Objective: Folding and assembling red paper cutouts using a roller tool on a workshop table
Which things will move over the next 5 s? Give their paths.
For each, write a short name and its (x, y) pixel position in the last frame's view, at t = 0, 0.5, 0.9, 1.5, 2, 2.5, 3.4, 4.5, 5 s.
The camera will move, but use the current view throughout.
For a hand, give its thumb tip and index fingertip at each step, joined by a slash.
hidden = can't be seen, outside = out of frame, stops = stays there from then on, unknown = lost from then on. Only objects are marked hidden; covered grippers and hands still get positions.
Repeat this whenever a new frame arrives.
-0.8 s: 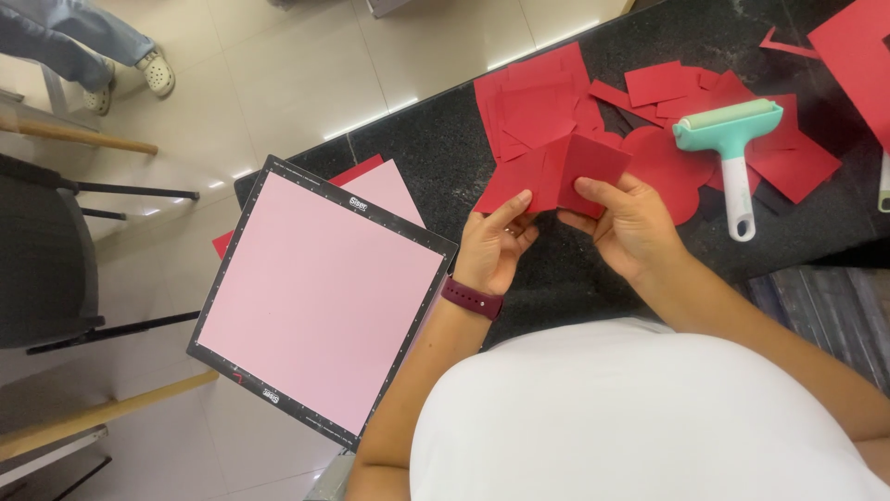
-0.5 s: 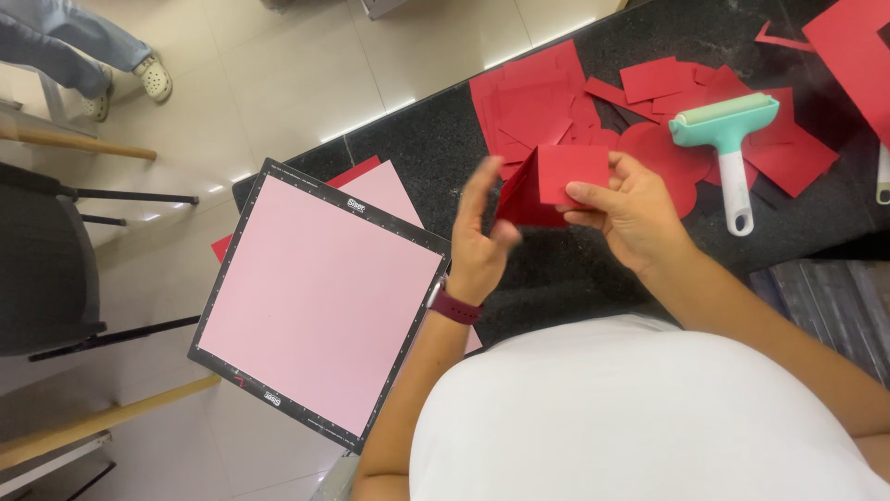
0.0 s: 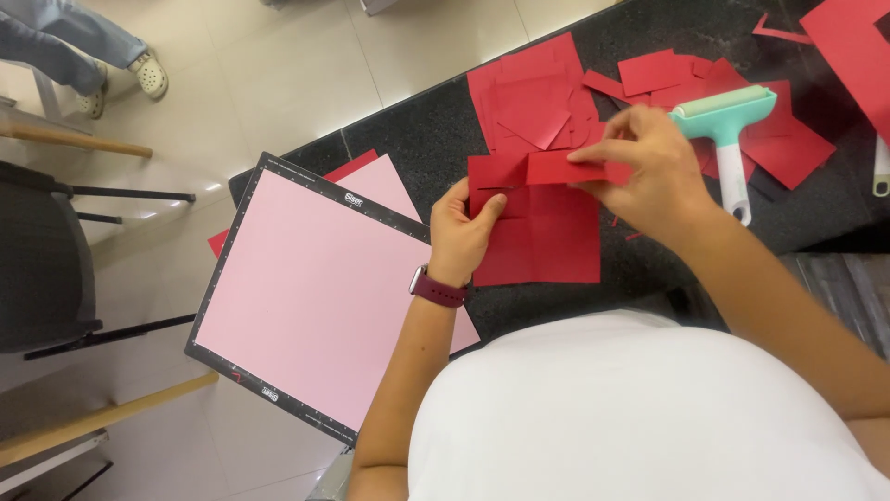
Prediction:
creased red paper cutout with slits: (540, 213) (552, 196) (567, 176) (526, 183) (525, 144) (518, 146) (537, 159) (556, 160) (569, 156)
left hand: (508, 194)/(502, 178) (504, 198)/(504, 175) (518, 198)/(529, 166) (491, 201)/(477, 179) (511, 191)/(498, 168) (514, 184)/(507, 173) (517, 194)/(511, 176) (535, 197)/(530, 176) (565, 225)/(562, 157)
right hand: (575, 182)/(578, 157) (585, 115)/(561, 101) (587, 126)/(581, 106) (580, 141)/(580, 116) (611, 142)/(598, 113) (553, 191)/(560, 149) (562, 202)/(549, 163) (556, 185)/(550, 164) (551, 171)/(542, 152)

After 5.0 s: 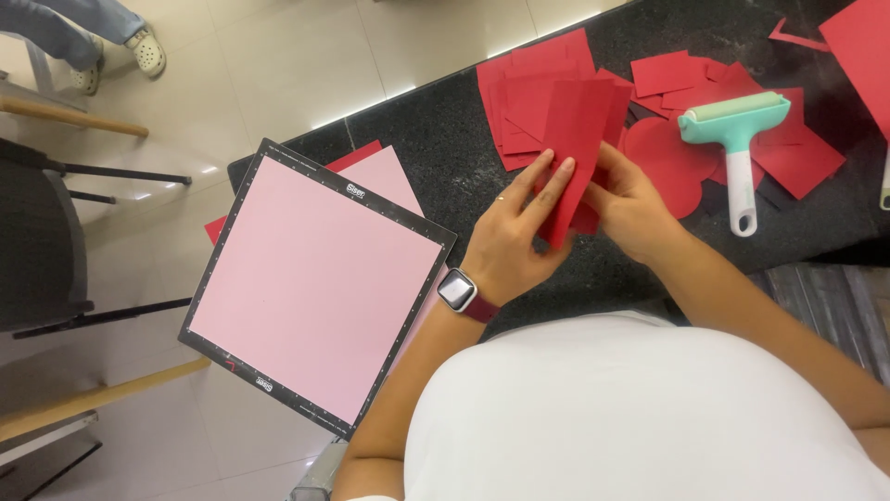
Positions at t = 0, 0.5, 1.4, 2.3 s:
creased red paper cutout with slits: (577, 157) (585, 170) (556, 185) (554, 175)
left hand: (570, 227)/(572, 159) (587, 251)/(594, 208) (569, 249)/(530, 166) (545, 248)/(517, 166)
right hand: (558, 172)/(549, 152) (576, 188)/(565, 163) (562, 200)/(555, 165) (551, 240)/(559, 157)

